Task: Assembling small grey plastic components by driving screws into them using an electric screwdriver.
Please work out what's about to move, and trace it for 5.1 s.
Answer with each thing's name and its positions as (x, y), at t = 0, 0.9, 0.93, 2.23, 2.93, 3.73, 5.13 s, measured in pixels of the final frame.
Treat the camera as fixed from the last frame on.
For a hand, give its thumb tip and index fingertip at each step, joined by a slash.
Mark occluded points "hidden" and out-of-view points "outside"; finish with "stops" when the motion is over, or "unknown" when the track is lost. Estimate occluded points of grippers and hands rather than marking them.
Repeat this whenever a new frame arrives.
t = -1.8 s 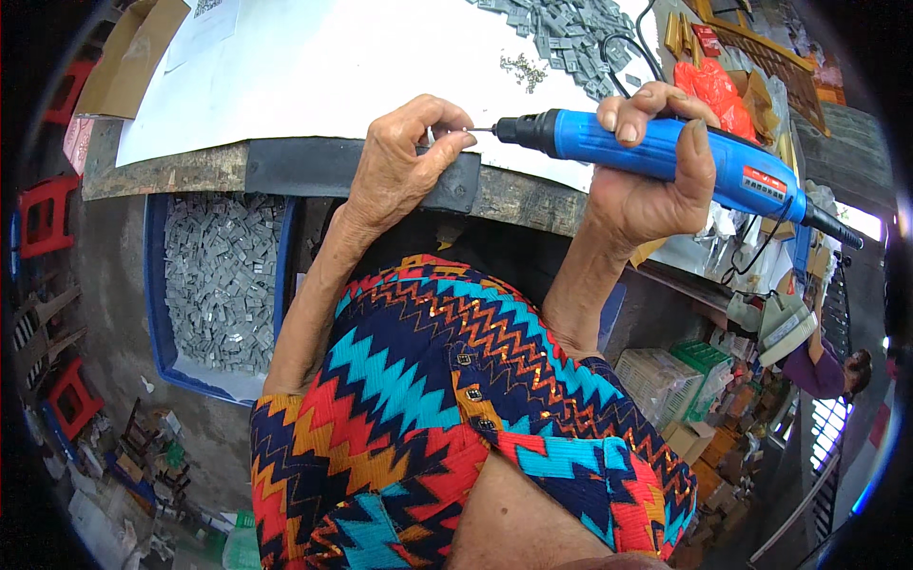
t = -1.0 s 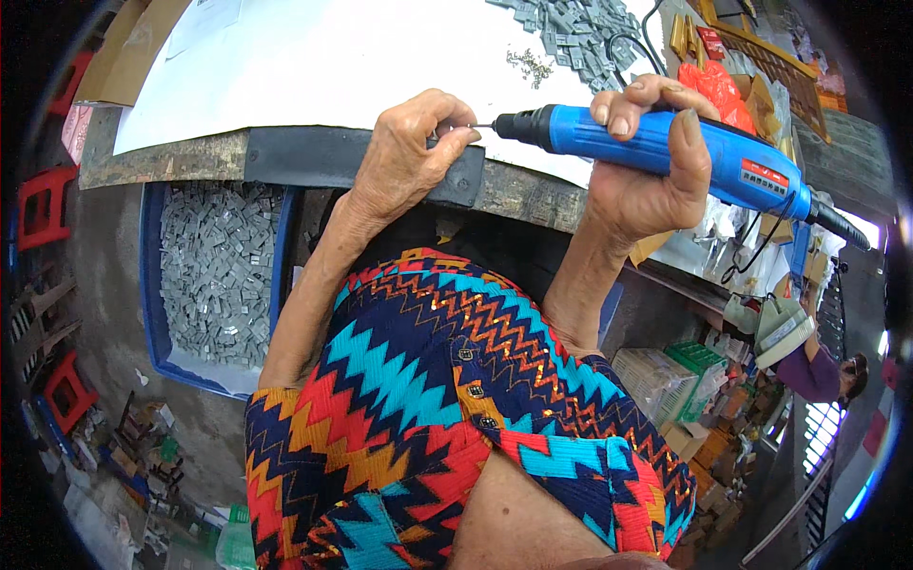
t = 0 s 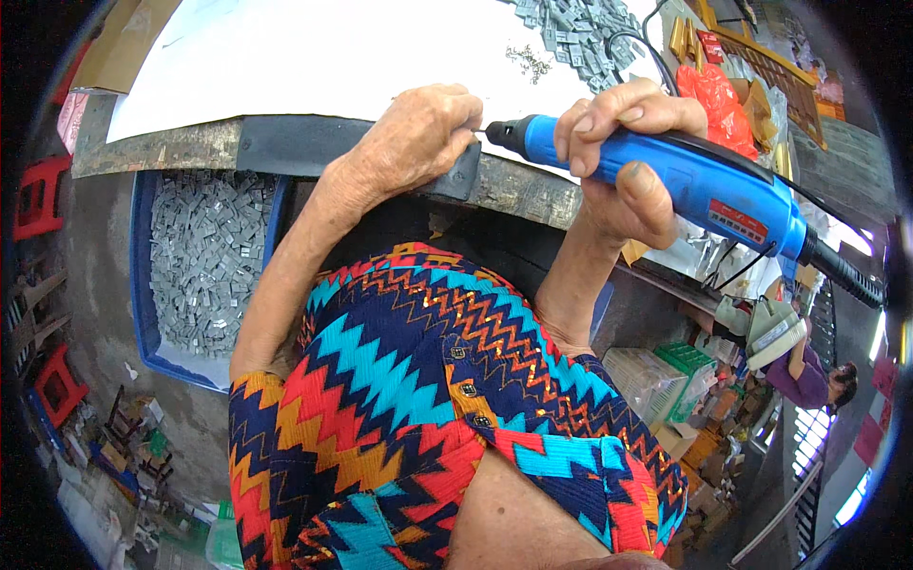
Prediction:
blue electric screwdriver: (668, 174) (679, 153) (680, 154) (705, 172) (696, 171) (669, 139) (654, 109)
small grey plastic piece: hidden hidden hidden hidden (459, 18) (436, 62) (447, 75)
left hand: (470, 131)/(468, 121) (473, 123)/(470, 116) (472, 125)/(471, 118) outside (440, 24)/(462, 7) (473, 122)/(475, 101) (431, 73)/(433, 62)
right hand: (643, 180)/(645, 105) (665, 141)/(679, 103) (664, 141)/(679, 104) (674, 149)/(693, 119) (671, 155)/(676, 115) (682, 124)/(687, 89) (647, 79)/(655, 49)

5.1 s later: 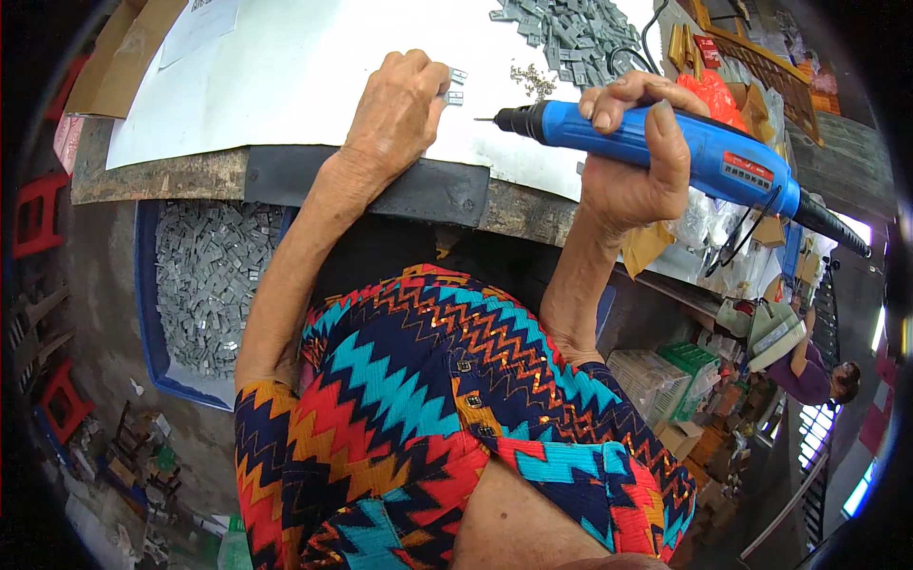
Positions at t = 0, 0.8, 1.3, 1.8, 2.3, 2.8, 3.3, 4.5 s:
blue electric screwdriver: (663, 144) (615, 64) (607, 62) (600, 66) (608, 59) (617, 90) (667, 145) (673, 167)
left hand: (436, 97)/(438, 85) (448, 105)/(449, 96) (447, 104)/(450, 95) (449, 103)/(450, 95) (448, 106)/(449, 95) (453, 109)/(453, 93) (435, 110)/(430, 97) (480, 132)/(485, 112)
right hand: (657, 115)/(666, 82) (557, 36)/(552, 8) (544, 36)/(534, 12) (505, 30)/(521, 22) (507, 38)/(539, 21) (526, 73)/(523, 38) (612, 106)/(620, 71) (701, 153)/(699, 122)

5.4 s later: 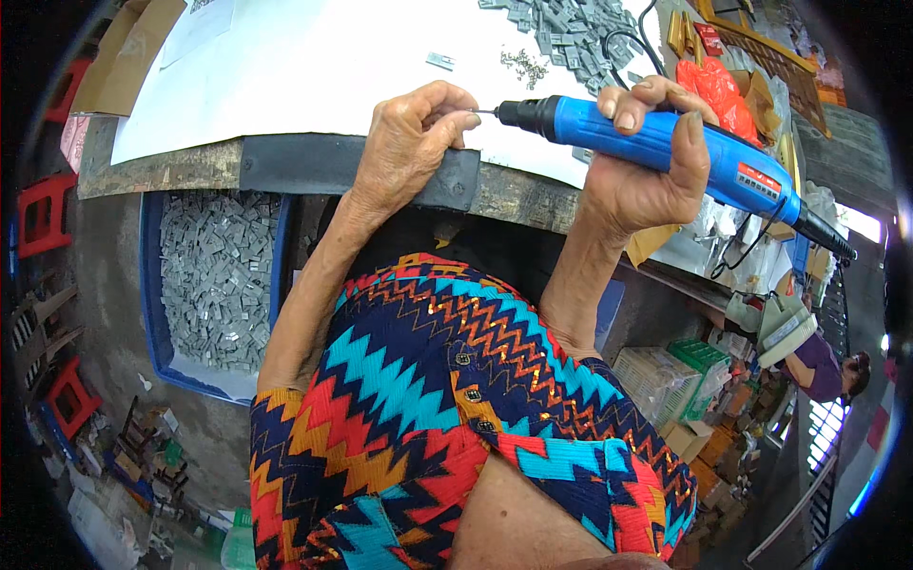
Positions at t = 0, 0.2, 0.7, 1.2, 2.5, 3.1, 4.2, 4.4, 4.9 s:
blue electric screwdriver: (665, 144) (670, 145) (673, 149) (674, 149) (676, 152) (674, 145) (632, 71) (625, 64) (614, 56)
small grey plastic piece: (441, 61) (441, 61) (441, 61) (441, 61) (441, 61) (443, 62) (468, 116) stops
left hand: (472, 120)/(474, 111) (473, 121)/(476, 113) (471, 120)/(475, 113) (469, 122)/(474, 109) (478, 123)/(474, 116) (435, 62)/(441, 45) (454, 113)/(450, 102) stops
right hand: (694, 127)/(691, 95) (702, 134)/(697, 100) (717, 147)/(701, 105) (716, 145)/(700, 104) (712, 146)/(704, 107) (698, 130)/(701, 99) (582, 37)/(568, 16) (567, 32)/(554, 12) (551, 29)/(550, 11)

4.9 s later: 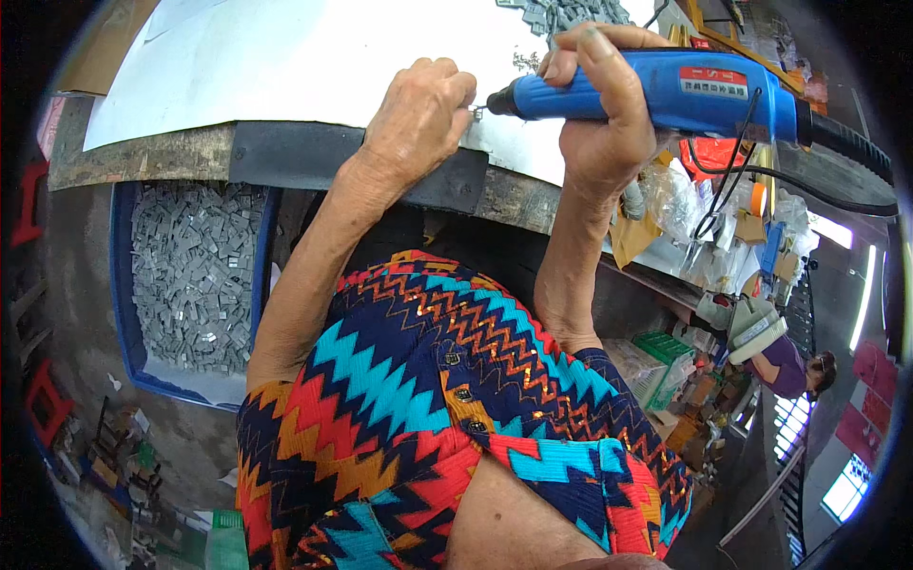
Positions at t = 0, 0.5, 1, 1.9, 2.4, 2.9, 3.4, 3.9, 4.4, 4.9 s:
blue electric screwdriver: (656, 90) (649, 84) (636, 76) (707, 210) (703, 193) (697, 167) (682, 174) (682, 176) (684, 186) (680, 194)
small grey plastic piece: (475, 114) (475, 113) (473, 114) (467, 108) (401, 99) hidden hidden hidden hidden hidden
left hand: (463, 113)/(460, 98) (461, 110)/(460, 98) (461, 110)/(458, 100) (461, 112)/(460, 99) (390, 107)/(399, 85) (169, 259)/(166, 250) outside outside outside outside
right hand: (602, 52)/(601, 32) (574, 37)/(596, 25) (524, 57)/(508, 44) (679, 185)/(700, 144) (680, 161)/(697, 143) (677, 141)/(688, 114) (662, 162)/(672, 128) (660, 163)/(671, 130) (659, 175)/(674, 146) (657, 182)/(670, 153)

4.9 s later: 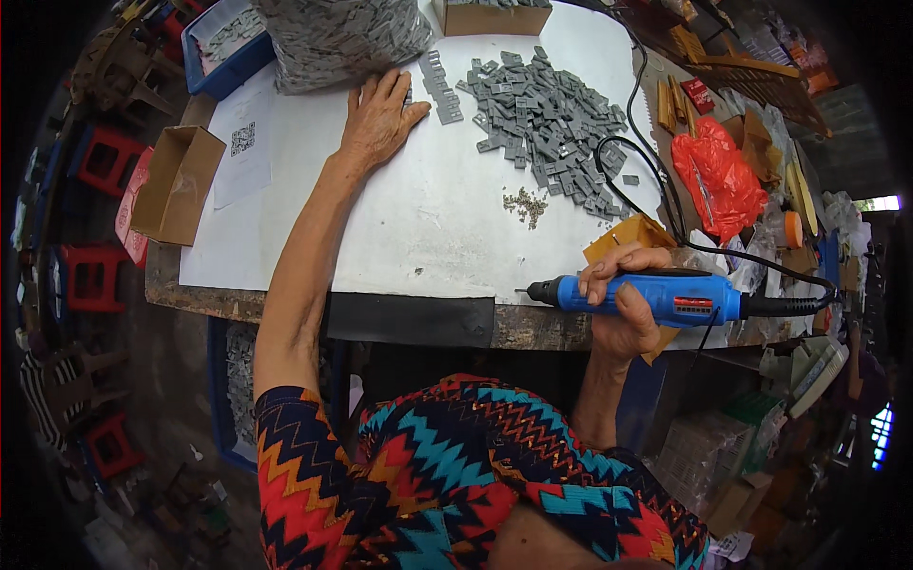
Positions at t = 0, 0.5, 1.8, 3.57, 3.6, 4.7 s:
blue electric screwdriver: (651, 298) (663, 321) (656, 257) (662, 279) (663, 280) (660, 310)
bunch of grey plastic pieces: (407, 97) (429, 150) (458, 194) stops
left hand: (424, 105)/(407, 74) (436, 161)/(425, 123) (482, 248)/(493, 218) (513, 251)/(508, 241) (514, 251)/(509, 241) (488, 250)/(505, 250)
right hand: (625, 295)/(636, 260) (646, 318)/(657, 281) (616, 225)/(635, 203) (681, 259)/(675, 230) (682, 259)/(677, 230) (697, 312)/(693, 267)

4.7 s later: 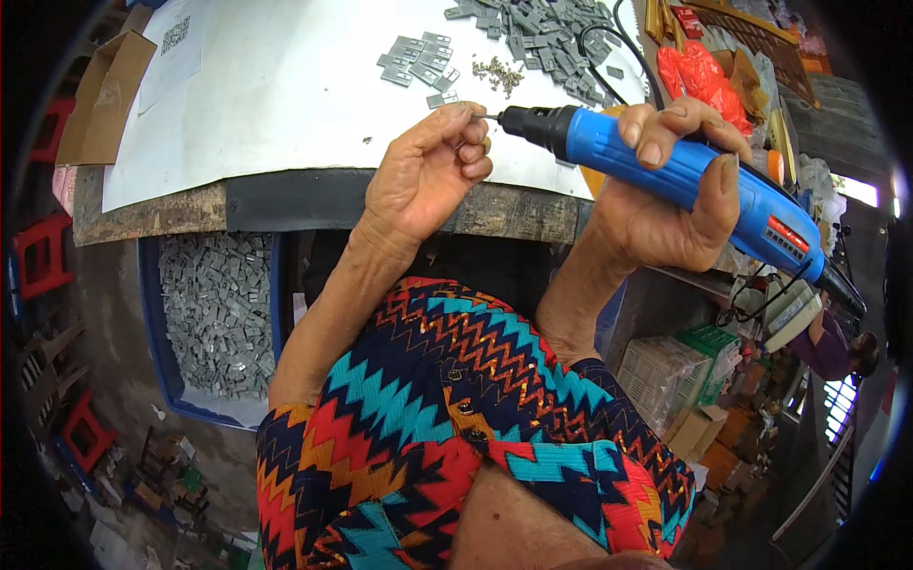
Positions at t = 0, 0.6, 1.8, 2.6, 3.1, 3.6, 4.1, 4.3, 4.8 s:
blue electric screwdriver: (692, 175) (695, 173) (691, 189) (678, 170) (657, 143) (601, 69) (572, 54) (563, 51) (538, 40)
small grey plastic piece: (441, 100) (441, 100) (441, 100) (444, 100) (423, 119) (429, 122) stops
left hand: (455, 110)/(476, 112) (454, 110)/(476, 113) (452, 111)/(480, 111) (430, 102)/(430, 86) (405, 123)/(405, 111) (418, 126)/(418, 114) stops
right hand: (735, 185)/(735, 127) (725, 170)/(738, 124) (711, 176)/(733, 131) (687, 149)/(699, 110) (656, 115)/(647, 70) (549, 38)/(534, 12) (508, 29)/(496, 4) (500, 32)/(491, 3) (449, 9)/outside

